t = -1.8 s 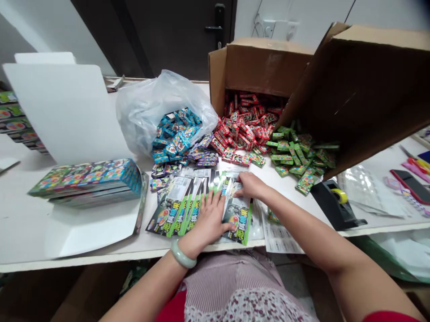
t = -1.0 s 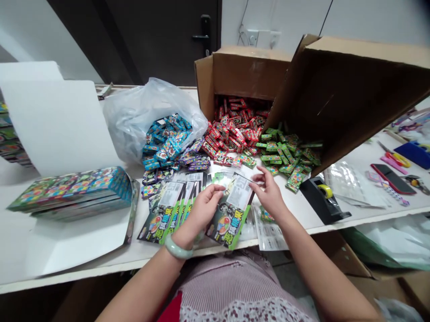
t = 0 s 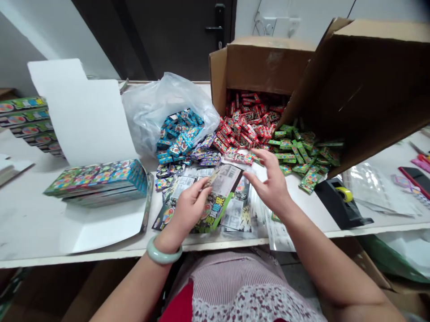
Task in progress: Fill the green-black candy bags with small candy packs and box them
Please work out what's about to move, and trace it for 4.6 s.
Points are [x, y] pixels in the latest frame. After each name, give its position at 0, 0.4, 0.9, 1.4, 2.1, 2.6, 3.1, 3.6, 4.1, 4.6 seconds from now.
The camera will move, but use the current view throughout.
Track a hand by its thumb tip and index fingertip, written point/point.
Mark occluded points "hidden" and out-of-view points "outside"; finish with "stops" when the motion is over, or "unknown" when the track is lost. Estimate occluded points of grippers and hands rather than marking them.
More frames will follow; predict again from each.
green-black candy bag: [218, 197] [232, 189] [217, 208] [230, 228] [227, 236] [224, 241] [226, 240] [225, 238] [224, 239] [228, 236]
left hand: [211, 189]/[215, 180] [220, 194]/[222, 187] [211, 187]/[214, 184] [219, 204]/[213, 186] [217, 203]/[217, 201] [219, 201]/[218, 204] [220, 203]/[220, 207] [218, 203]/[218, 208] [215, 213]/[216, 209] [219, 204]/[219, 204]
right hand: [239, 180]/[241, 163] [233, 190]/[236, 185] [224, 219]/[228, 213] [243, 208]/[250, 188] [241, 205]/[242, 203] [234, 204]/[237, 208] [238, 204]/[239, 208] [238, 205]/[238, 209] [237, 210]/[234, 207] [239, 205]/[236, 201]

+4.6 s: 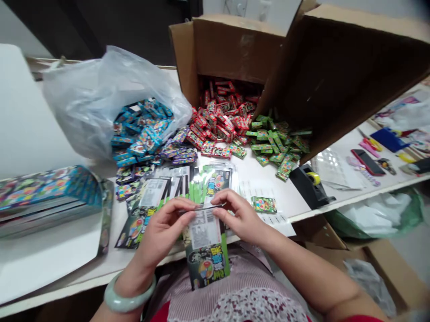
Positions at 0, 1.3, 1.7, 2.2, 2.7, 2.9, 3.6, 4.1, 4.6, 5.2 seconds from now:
green-black candy bag: [206, 247] [205, 248] [205, 246] [199, 223] [194, 208] [193, 203] [179, 200] [179, 202] [191, 204] [193, 206]
small green candy pack: hidden hidden hidden [274, 141] [274, 149] [249, 163] [225, 183] [224, 183] [219, 191] [221, 194]
left hand: [195, 212]/[194, 211] [197, 210]/[198, 211] [204, 210]/[198, 208] unknown
right hand: [217, 209]/[214, 205] [202, 205]/[206, 206] [202, 202]/[205, 199] [263, 142]/[260, 141] [278, 144]/[275, 141] [255, 164]/[251, 149] [233, 174]/[235, 169] [229, 199]/[224, 177] [226, 205]/[212, 182] [226, 209]/[214, 183]

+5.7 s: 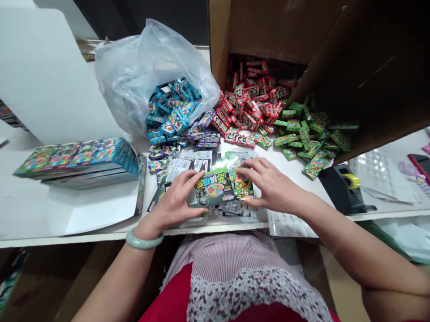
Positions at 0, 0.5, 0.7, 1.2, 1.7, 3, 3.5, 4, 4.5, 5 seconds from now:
green-black candy bag: [213, 189] [220, 193] [217, 187] [206, 183] [199, 177] [212, 192] [212, 191] [198, 186] [181, 185] [198, 185]
small red candy pack: [245, 140] [245, 140] [245, 140] [242, 138] [245, 171] [239, 187] [238, 188] hidden hidden hidden
small purple candy pack: hidden hidden hidden hidden hidden hidden hidden hidden [206, 126] [236, 161]
left hand: [206, 209]/[206, 172] [210, 212]/[212, 176] [210, 207]/[208, 172] [201, 198]/[198, 167] [196, 194]/[190, 163] [204, 213]/[205, 176] [206, 212]/[204, 176] [194, 206]/[187, 171] [180, 203]/[169, 172] [194, 202]/[187, 171]
right hand: [244, 197]/[236, 171] [245, 205]/[232, 175] [237, 190]/[233, 165] [240, 140]/[244, 136] [243, 159]/[238, 158] [245, 195]/[227, 177] [240, 200]/[228, 179] [214, 166]/[209, 160] [204, 129]/[206, 134] [237, 155]/[239, 147]

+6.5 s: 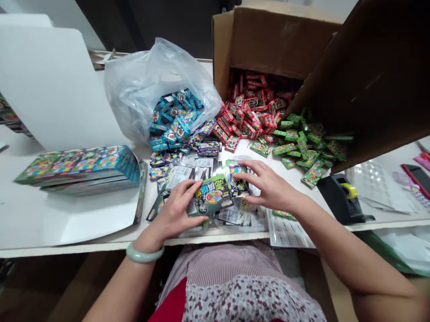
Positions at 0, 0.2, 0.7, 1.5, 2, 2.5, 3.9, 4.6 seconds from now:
green-black candy bag: [212, 196] [217, 202] [199, 196] [175, 194] [195, 196] [205, 196] [222, 219] [223, 229]
small purple candy pack: [239, 180] [242, 196] hidden hidden hidden hidden hidden hidden
small blue candy pack: hidden hidden hidden [191, 128] [239, 177] [245, 174] [235, 187] [222, 196]
left hand: [205, 215]/[203, 180] [209, 220]/[208, 184] [196, 218]/[188, 182] [174, 214]/[159, 181] [192, 211]/[186, 181] [201, 214]/[198, 180] [215, 206]/[205, 180] [208, 197]/[208, 191]
right hand: [247, 198]/[235, 180] [245, 210]/[230, 190] [217, 184]/[210, 173] [188, 134]/[187, 132] [248, 178]/[252, 175] [242, 187]/[240, 161] [242, 193]/[252, 175] [235, 195]/[234, 189]

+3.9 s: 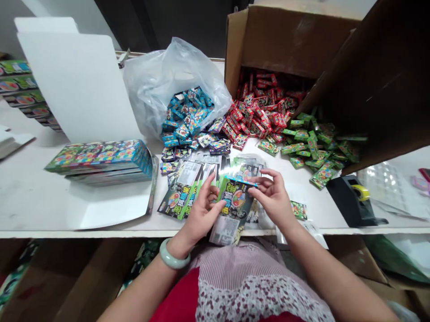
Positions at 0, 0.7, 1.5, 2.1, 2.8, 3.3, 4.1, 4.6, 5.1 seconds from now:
green-black candy bag: [230, 211] [231, 221] [232, 221] [233, 217] [240, 215] [230, 219] [89, 167] [79, 148] [105, 144]
small blue candy pack: [243, 182] [230, 189] [233, 194] hidden hidden hidden hidden hidden hidden
left hand: [223, 200]/[213, 174] [217, 189]/[217, 184] [220, 198]/[222, 199] [215, 194]/[215, 193] [223, 192]/[222, 191] [224, 193]/[225, 194] [109, 193]/[107, 174] [116, 165]/[116, 147] [243, 206]/[236, 179]
right hand: [250, 187]/[260, 171] [243, 189]/[243, 183] [239, 199]/[241, 199] [276, 175]/[271, 172] [284, 177]/[281, 181] [228, 189]/[233, 191] [237, 169]/[234, 170] [247, 180]/[245, 181] [241, 188]/[242, 167]

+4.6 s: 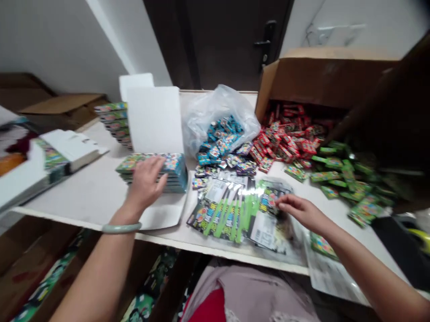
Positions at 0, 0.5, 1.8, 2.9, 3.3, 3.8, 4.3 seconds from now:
green-black candy bag: [153, 163] [171, 162] stops
small stack of flat green-black candy bags: [271, 217] [273, 214] [279, 208] [278, 211] [286, 204] [286, 205] [287, 213]
left hand: [169, 177]/[172, 163] [271, 233]/[264, 202] [270, 227]/[275, 226] [240, 210]/[243, 209] [280, 228]/[275, 201] [277, 206]/[277, 193] [285, 220]/[282, 207]
right hand: [278, 204]/[275, 205] [269, 212]/[270, 190] [283, 203]/[279, 181] [281, 214]/[266, 201] [292, 189]/[287, 174] [305, 215]/[306, 198] [296, 217]/[300, 198]

